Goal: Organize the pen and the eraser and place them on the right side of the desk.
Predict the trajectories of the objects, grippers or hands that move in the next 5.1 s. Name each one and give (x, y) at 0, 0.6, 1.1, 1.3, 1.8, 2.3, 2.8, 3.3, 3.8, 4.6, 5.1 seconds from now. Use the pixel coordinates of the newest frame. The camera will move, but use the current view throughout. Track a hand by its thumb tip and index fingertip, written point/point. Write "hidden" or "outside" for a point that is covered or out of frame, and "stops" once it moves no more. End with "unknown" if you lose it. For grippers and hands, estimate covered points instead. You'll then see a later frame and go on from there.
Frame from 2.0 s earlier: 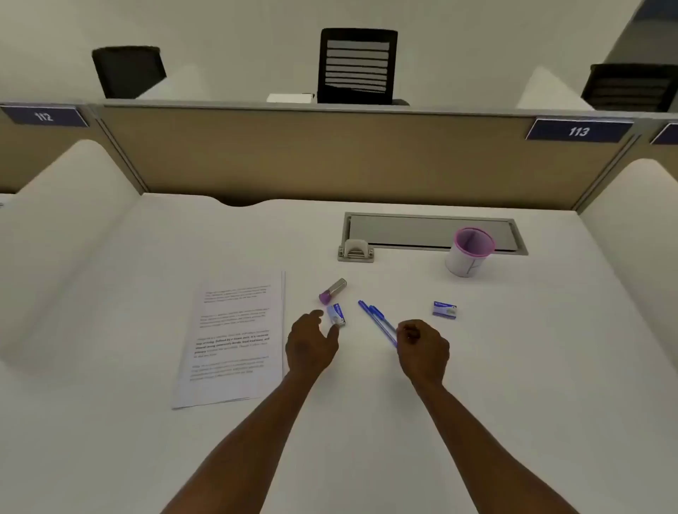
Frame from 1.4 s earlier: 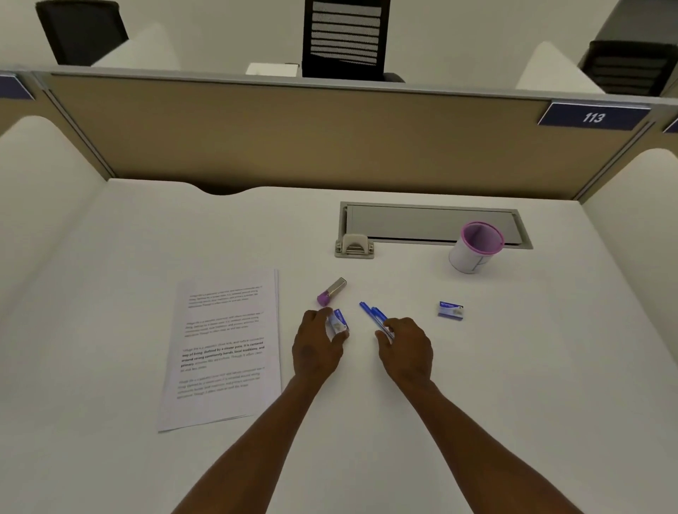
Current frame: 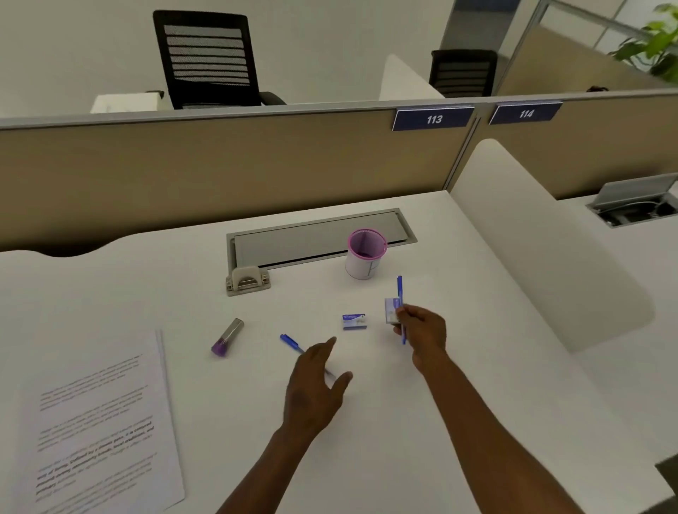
blue and white eraser: (392, 311) (412, 283) stops
blue and white eraser: (354, 321) (354, 321) (354, 321) (354, 321) (352, 322) (437, 281) (431, 282) stops
blue ballpoint pen: (402, 308) (419, 276) (420, 282) (421, 283) stops
blue ballpoint pen: (304, 354) (304, 354) (304, 354) (304, 354) (304, 354) (304, 354) (304, 354) (304, 354) (303, 355) (454, 297) (441, 284)
small clear tube with purple cap: (228, 337) (228, 337) (228, 337) (228, 337) (228, 337) (228, 337) (228, 337) (228, 337) (232, 336) (409, 293) (395, 284)
left hand: (351, 372)/(331, 336) (309, 387)/(289, 355) (312, 388)/(289, 354) (312, 387)/(290, 354) (320, 371)/(299, 341) (319, 374)/(303, 347) (317, 371)/(299, 344) (291, 364)/(274, 340) (229, 350)/(224, 338) (411, 290)/(395, 279) (404, 273)/(389, 272)
right hand: (396, 312)/(397, 311) (420, 277)/(420, 282) (428, 284)/(423, 288) (431, 287)/(423, 293) (353, 336)/(356, 311) (432, 282)/(445, 279) (434, 280)/(435, 293) (368, 319)/(369, 315) (303, 357)/(303, 355) (458, 295)/(457, 293) (445, 283)/(443, 283)

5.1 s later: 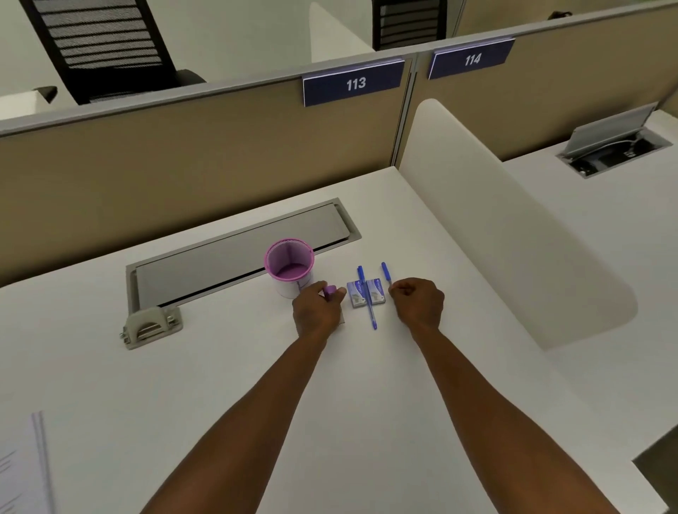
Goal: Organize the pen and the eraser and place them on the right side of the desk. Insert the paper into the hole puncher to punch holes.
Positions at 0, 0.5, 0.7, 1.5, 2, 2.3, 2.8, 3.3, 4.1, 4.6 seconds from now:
small clear tube with purple cap: (335, 299) (346, 295) stops
stack of printed paper sheets: (17, 472) (17, 472) (17, 472) (17, 472) (17, 472) (17, 472) (17, 472) (17, 472) (81, 468) (82, 465)
left hand: (341, 286)/(326, 285) (339, 291)/(340, 289) (340, 291)/(342, 285) (337, 295)/(330, 284) (335, 302)/(328, 290) (317, 328)/(306, 315) (226, 434)/(213, 412) outside outside outside
right hand: (394, 289)/(391, 289) (392, 290)/(387, 286) (394, 289)/(389, 282) (397, 292)/(392, 283) (402, 291)/(398, 284) (388, 310)/(386, 302) (263, 430)/(261, 406) outside/(86, 481) outside outside

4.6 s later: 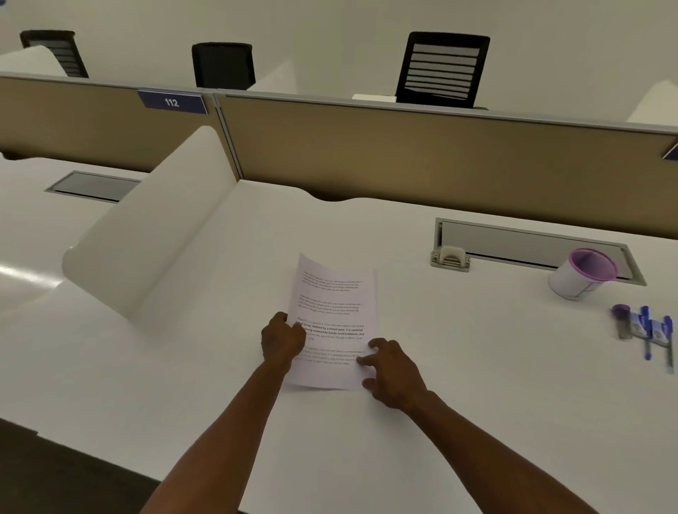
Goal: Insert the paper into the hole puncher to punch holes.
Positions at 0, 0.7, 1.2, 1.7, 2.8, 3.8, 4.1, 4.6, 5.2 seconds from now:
stack of printed paper sheets: (332, 323) (340, 322) (354, 332) (368, 329) (408, 335) (431, 332) (433, 330) (438, 324) (440, 321)
left hand: (297, 325)/(293, 324) (298, 324)/(298, 314) (316, 327)/(316, 319) (323, 324)/(327, 323) (374, 321)/(370, 308) (392, 285)/(383, 279) (384, 285)/(381, 275) (387, 277)/(385, 268) (390, 274)/(386, 267)
right hand: (363, 380)/(357, 356) (373, 342)/(391, 324) (389, 333)/(391, 324) (409, 332)/(399, 330) (496, 317)/(495, 316) (509, 306)/(502, 306) (512, 301)/(504, 302) (513, 298)/(505, 299) (514, 290)/(510, 289)

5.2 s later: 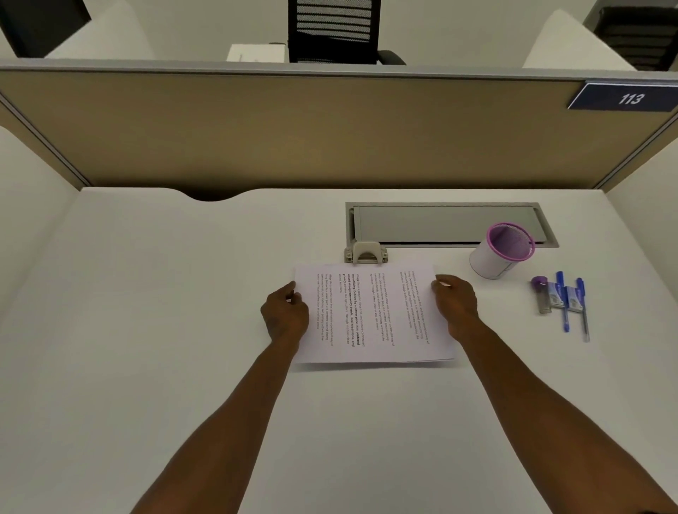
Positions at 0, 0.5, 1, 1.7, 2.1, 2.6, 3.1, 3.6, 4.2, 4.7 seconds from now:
left hand: (294, 295)/(290, 284) (294, 291)/(298, 281) (290, 287)/(297, 277) (294, 285)/(304, 274) (294, 286)/(305, 273) (300, 285)/(305, 278) (299, 279)/(305, 274) (292, 273)/(299, 264) (302, 266)/(292, 255) (293, 284)/(272, 261)
right hand: (436, 283)/(432, 282) (438, 284)/(428, 273) (434, 280)/(427, 274) (433, 279)/(429, 269) (432, 274)/(428, 263) (431, 274)/(428, 264) (430, 269)/(428, 261) (433, 266)/(428, 259) (424, 262)/(430, 254) (366, 265)/(365, 243)

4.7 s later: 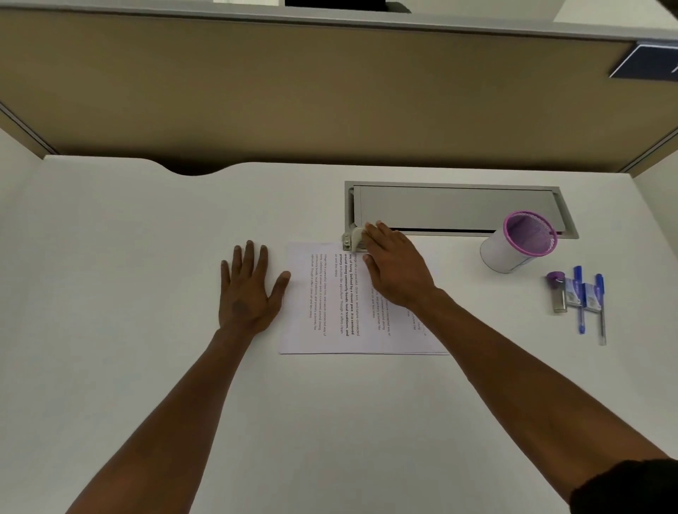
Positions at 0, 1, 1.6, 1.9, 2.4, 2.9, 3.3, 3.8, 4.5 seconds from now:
stack of printed paper sheets: (363, 297) (363, 297) (363, 297) (363, 297) (365, 296) (366, 296) (368, 296) (367, 300) (343, 305)
left hand: (283, 274)/(260, 247) (289, 278)/(261, 247) (289, 278)/(260, 247) (281, 267)/(260, 244) (313, 255)/(310, 239) (339, 252)/(327, 232) (353, 245)/(357, 220) (352, 251)/(367, 226) (356, 249)/(369, 226)
right hand: (366, 256)/(366, 231) (353, 267)/(362, 235) (361, 251)/(362, 223) (422, 256)/(445, 247) (417, 275)/(442, 263) (415, 266)/(441, 250) (401, 249)/(406, 238) (396, 248)/(400, 247) (395, 268)/(395, 270)

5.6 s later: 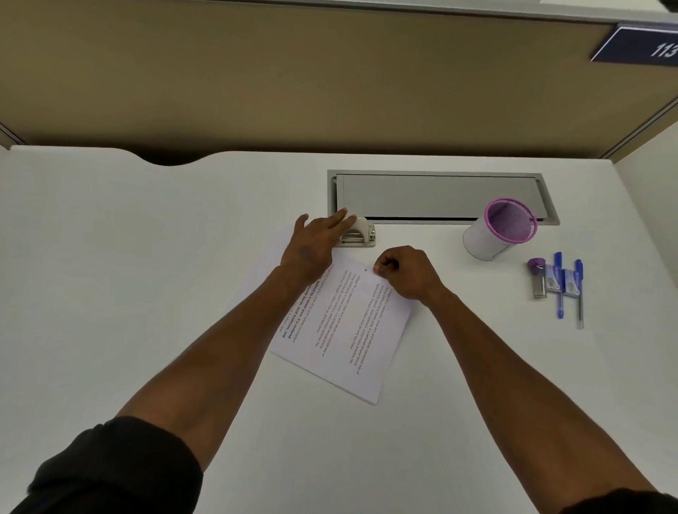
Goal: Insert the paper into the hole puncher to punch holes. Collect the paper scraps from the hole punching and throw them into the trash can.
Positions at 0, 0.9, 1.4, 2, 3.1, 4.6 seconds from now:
stack of printed paper sheets: (328, 309) (338, 342) (344, 337) (362, 351) (399, 333) (446, 340)
left hand: (328, 243)/(349, 214) (338, 281)/(337, 282) (301, 289)/(304, 296) (305, 342)/(304, 326) (320, 347)/(327, 336) (354, 353)/(369, 335)
right hand: (377, 268)/(376, 270) (372, 280)/(372, 281) (438, 328)/(456, 321) (406, 364)/(406, 349) (451, 351)/(452, 336) (486, 360)/(482, 340)

